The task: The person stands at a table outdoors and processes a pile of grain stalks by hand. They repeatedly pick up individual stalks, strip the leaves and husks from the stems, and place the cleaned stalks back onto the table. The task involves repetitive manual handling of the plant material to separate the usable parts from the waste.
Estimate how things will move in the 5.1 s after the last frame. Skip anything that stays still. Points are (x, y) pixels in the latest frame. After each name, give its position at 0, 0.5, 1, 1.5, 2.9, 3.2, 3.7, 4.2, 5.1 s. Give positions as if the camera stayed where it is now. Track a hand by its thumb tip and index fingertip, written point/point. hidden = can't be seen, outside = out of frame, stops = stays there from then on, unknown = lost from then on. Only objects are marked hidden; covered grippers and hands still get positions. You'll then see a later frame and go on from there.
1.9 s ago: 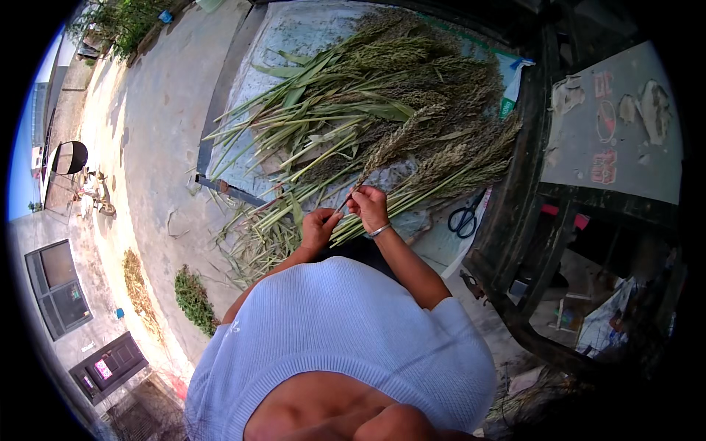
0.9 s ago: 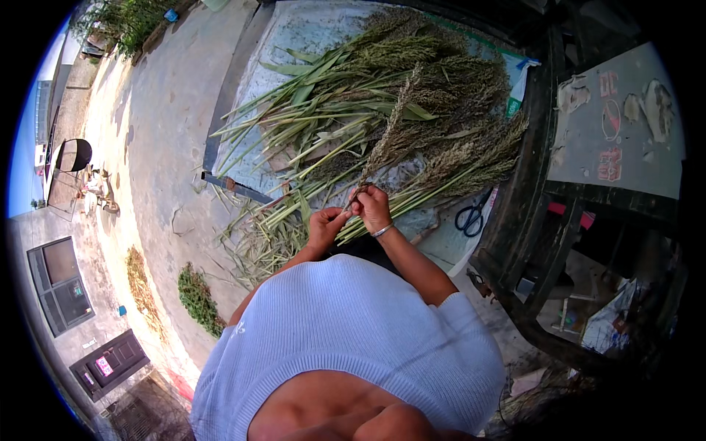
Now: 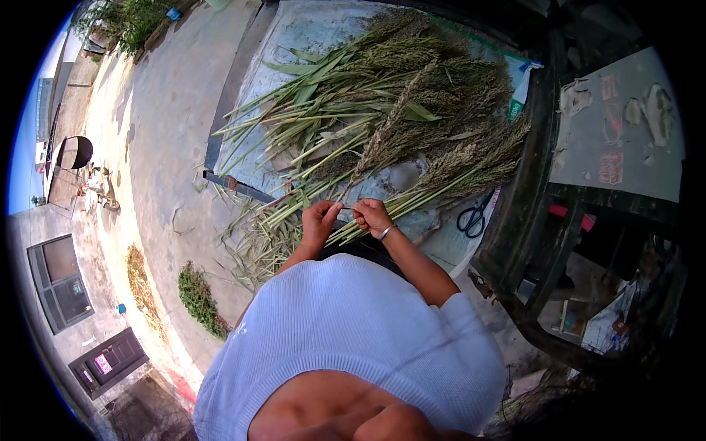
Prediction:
grain stalk with tan seed head: (362, 169) (375, 183) (375, 184) (430, 180) hidden hidden hidden hidden hidden
grain stalk with brown seed head: hidden hidden hidden hidden (406, 178) (391, 179) (387, 166) (395, 175) (385, 176)
long narrow leaf with sheath: hidden hidden hidden hidden hidden hidden hidden (399, 150) (366, 148)
left hand: (339, 206)/(337, 210) (350, 215)/(346, 217) (331, 194)/(337, 205) (237, 259)/(235, 266) (288, 281)/(289, 281) (286, 295)/(286, 295) (320, 206)/(313, 192) (340, 223)/(340, 218) (353, 199)/(352, 204)
right hand: (355, 205)/(358, 211) (367, 185)/(364, 194) (370, 184)/(365, 195) (438, 169)/(432, 176) (406, 164)/(409, 164) (392, 162)/(395, 163) (360, 192)/(363, 194) (393, 178)/(390, 181) (382, 172)/(381, 183)

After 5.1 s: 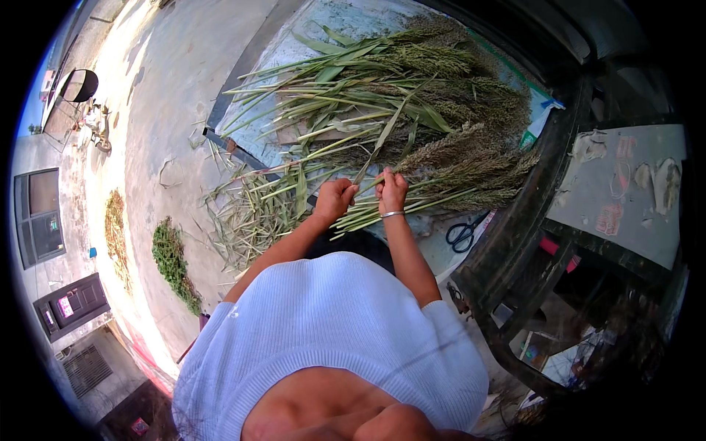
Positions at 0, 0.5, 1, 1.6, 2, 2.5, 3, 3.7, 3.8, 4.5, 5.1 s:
grain stalk with brown seed head: (394, 172) (435, 163) (427, 153) (427, 153) hidden hidden hidden hidden hidden hidden hidden
thin green grain stalk: hidden hidden (399, 195) (409, 192) (402, 158) (412, 154) stops
thin green grain stalk: hidden hidden hidden hidden hidden (378, 171) (381, 187) (427, 171) (430, 168) hidden hidden
long pale grain stalk: hidden hidden hidden hidden hidden hidden hidden hidden hidden (365, 186) (429, 186)
long narrow leaf with sheath: (381, 140) (218, 219) hidden hidden hidden hidden hidden hidden hidden hidden hidden
green leaf with sheath: hidden hidden (397, 175) (356, 193) (220, 245) hidden hidden hidden hidden hidden hidden
green leaf with sheath: hidden hidden hidden hidden hidden (377, 146) (352, 160) (295, 202) (232, 228) hidden hidden
left hand: (356, 187)/(353, 192) (225, 267)/(224, 273) (317, 218)/(312, 211) (337, 222)/(332, 231) (225, 280)/(218, 283) (267, 230)/(263, 226) (353, 198)/(353, 214) (262, 253)/(257, 260) (219, 261)/(220, 270) (260, 246)/(254, 241) (285, 231)/(281, 227)
right hand: (389, 167)/(385, 177) (439, 157)/(434, 165) (391, 201)/(395, 199) (411, 183)/(414, 193) (395, 158)/(399, 160) (374, 157)/(370, 158) (379, 179)/(371, 188) (443, 156)/(435, 163) (448, 159)/(442, 169) (367, 173)/(369, 173) (430, 173)/(435, 175)

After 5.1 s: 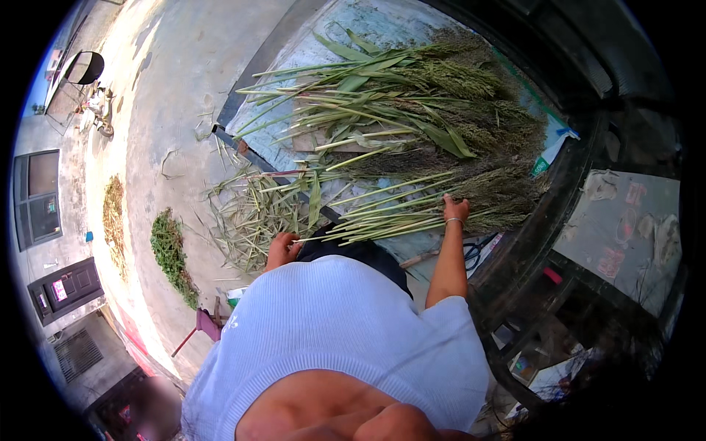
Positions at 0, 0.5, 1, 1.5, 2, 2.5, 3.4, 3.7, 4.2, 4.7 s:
bunch of dark-headed grain stalks: (403, 168) (380, 170) (382, 195) (420, 201) (419, 193) (422, 194) (436, 206) (437, 207) (439, 207) (436, 203)
left hand: (300, 245)/(296, 240) (285, 264)/(280, 260) (293, 215)/(286, 204) (355, 242)/(349, 232) (347, 245)/(338, 239) (368, 221)/(369, 212) (382, 242)/(385, 248) (381, 242)/(384, 248) (387, 236)/(387, 251) (347, 213)/(344, 229)
right hand: (445, 194)/(450, 196) (376, 156)/(379, 167) (409, 196)/(405, 192) (461, 179)/(449, 178) (467, 169)/(457, 179) (484, 171)/(472, 165) (499, 177)/(485, 177) (505, 179)/(491, 180) (514, 180)/(499, 180) (505, 173)/(486, 172)

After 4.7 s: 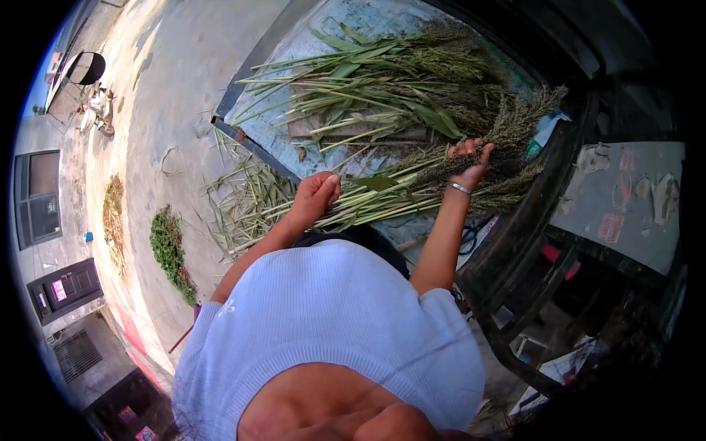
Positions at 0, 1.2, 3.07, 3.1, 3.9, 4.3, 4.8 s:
bunch of dark-headed grain stalks: (426, 173) (419, 170) (431, 180) (430, 180) (411, 177) (409, 173) (430, 175)
left hand: (337, 178)/(334, 195) (327, 195)/(330, 185) (219, 203)/(215, 199) (226, 198)/(222, 194) (348, 207)/(346, 206) (319, 207)/(319, 206) (244, 259)/(233, 256)
right hand: (495, 146)/(476, 145) (475, 153)/(471, 170) (496, 168)/(490, 183) (494, 167)/(488, 183) (475, 155)/(469, 174) (474, 147)/(471, 165) (490, 163)/(483, 179)

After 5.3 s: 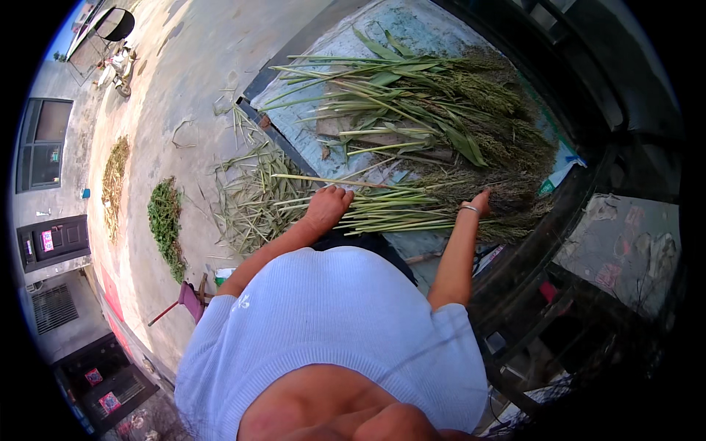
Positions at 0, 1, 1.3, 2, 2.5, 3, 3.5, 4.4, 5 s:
bunch of dark-headed grain stalks: (438, 193) (423, 199) (423, 197) (427, 194) (448, 195) (442, 192) (444, 202) stops
long grain stalk with green seed head: hidden hidden hidden hidden hidden hidden (398, 175) (372, 181) (383, 204)
left hand: (345, 207)/(349, 196) (346, 216)/(343, 215) (345, 225)/(342, 222) (321, 216)/(320, 215) (240, 258)/(238, 260) (254, 269)/(254, 273) (268, 274)/(270, 275) (330, 199)/(333, 189) (323, 179)/(325, 185)
right hand: (490, 189)/(484, 208) (474, 174)/(476, 190) (475, 172)/(471, 185) (484, 169)/(475, 167) (501, 192)/(494, 210) (470, 191)/(481, 193) (387, 179)/(391, 178) (394, 185)/(392, 182) (384, 206)/(390, 205)

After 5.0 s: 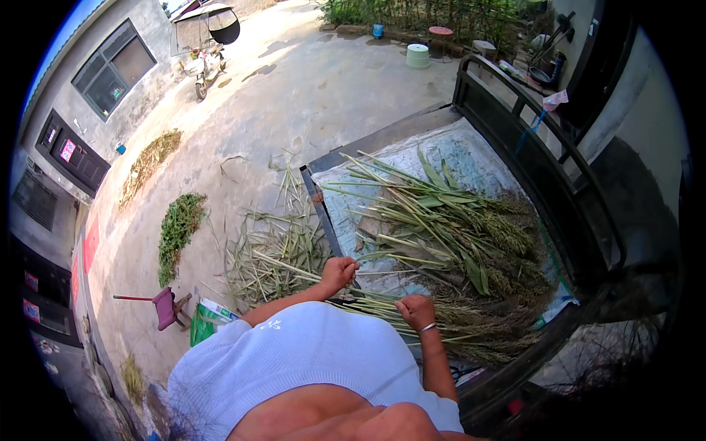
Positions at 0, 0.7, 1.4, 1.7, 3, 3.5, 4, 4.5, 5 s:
long grain stalk with green seed head: (397, 302) (448, 301) (439, 308) hidden hidden hidden hidden hidden hidden
long pale grain stalk: hidden hidden (402, 303) (405, 296) (420, 303) (455, 305) hidden hidden hidden
grain stalk with pale leaf: hidden hidden hidden hidden hidden hidden (436, 282) (431, 283) (412, 281)
long curved leaf husk: (314, 277) (185, 272) hidden hidden hidden hidden hidden hidden hidden
left hand: (358, 265)/(357, 271) (198, 264)/(188, 258) (258, 332)/(256, 330) (296, 287)/(294, 280) (341, 303)/(339, 302) (244, 281)/(244, 281) (245, 330)/(241, 331) (254, 312)/(253, 311) (362, 281)/(368, 270)
right hand: (398, 303)/(403, 305) (446, 305)/(455, 308) (404, 301)/(405, 301) (412, 299)/(410, 297) (423, 301)/(424, 301) (461, 315)/(460, 311) (415, 281)/(417, 281) (424, 273)/(424, 278) (413, 275)/(414, 280)

